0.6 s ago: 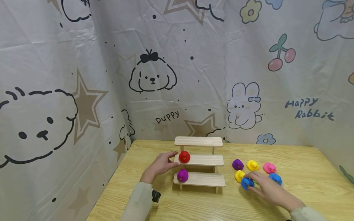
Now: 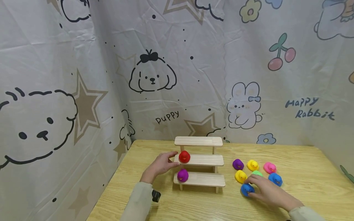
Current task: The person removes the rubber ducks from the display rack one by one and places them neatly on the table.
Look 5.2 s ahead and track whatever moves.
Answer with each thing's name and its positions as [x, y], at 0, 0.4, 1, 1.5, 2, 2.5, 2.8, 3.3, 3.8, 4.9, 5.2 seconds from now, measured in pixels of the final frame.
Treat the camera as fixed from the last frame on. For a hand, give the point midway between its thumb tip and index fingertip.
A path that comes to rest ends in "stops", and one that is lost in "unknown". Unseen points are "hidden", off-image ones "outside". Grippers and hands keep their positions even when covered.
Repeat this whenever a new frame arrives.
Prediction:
right hand: [243, 187] [243, 188] [242, 187] [241, 187] [241, 187] [241, 180] [238, 177] [227, 172] [213, 166] [194, 158] [190, 156]

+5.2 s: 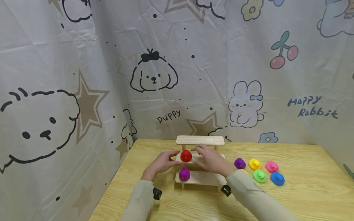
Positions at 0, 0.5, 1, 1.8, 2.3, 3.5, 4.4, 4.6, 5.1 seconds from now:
red rubber duck: [186, 156] [186, 156] [186, 156] [190, 157] [200, 159] [222, 159] [245, 165] [249, 168] [260, 176]
right hand: [192, 155] [187, 155] [184, 155] [188, 155] [199, 157] [220, 158] [242, 163] [247, 166] [256, 173]

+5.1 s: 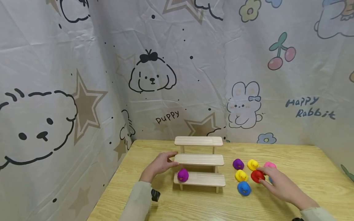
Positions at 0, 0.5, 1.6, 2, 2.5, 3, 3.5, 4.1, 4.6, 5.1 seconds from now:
red rubber duck: [258, 176] [264, 184] [263, 190] stops
right hand: [254, 174] [259, 182] [260, 189] [260, 189] [260, 189] [255, 186] [243, 184] [233, 185] [227, 186] [219, 184]

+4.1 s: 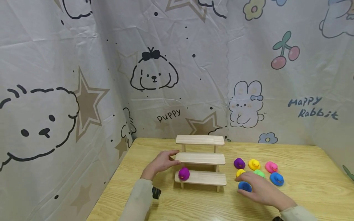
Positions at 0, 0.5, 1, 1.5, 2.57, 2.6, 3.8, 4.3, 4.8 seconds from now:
magenta-purple rubber duck: [184, 174] [184, 174] [184, 174] [184, 174] [184, 174] [184, 174] [184, 175] [186, 175] [200, 176]
right hand: [234, 184] [228, 185] [220, 183] [207, 180] [189, 173] [189, 173] [181, 173] [184, 174] [197, 174]

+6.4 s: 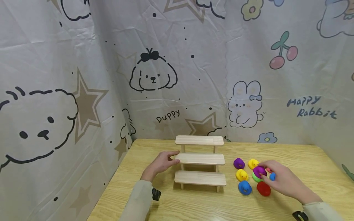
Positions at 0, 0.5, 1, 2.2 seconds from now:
magenta-purple rubber duck: [260, 172] [270, 175] [279, 180] [281, 191]
right hand: [256, 170] [264, 172] [273, 177] [275, 190]

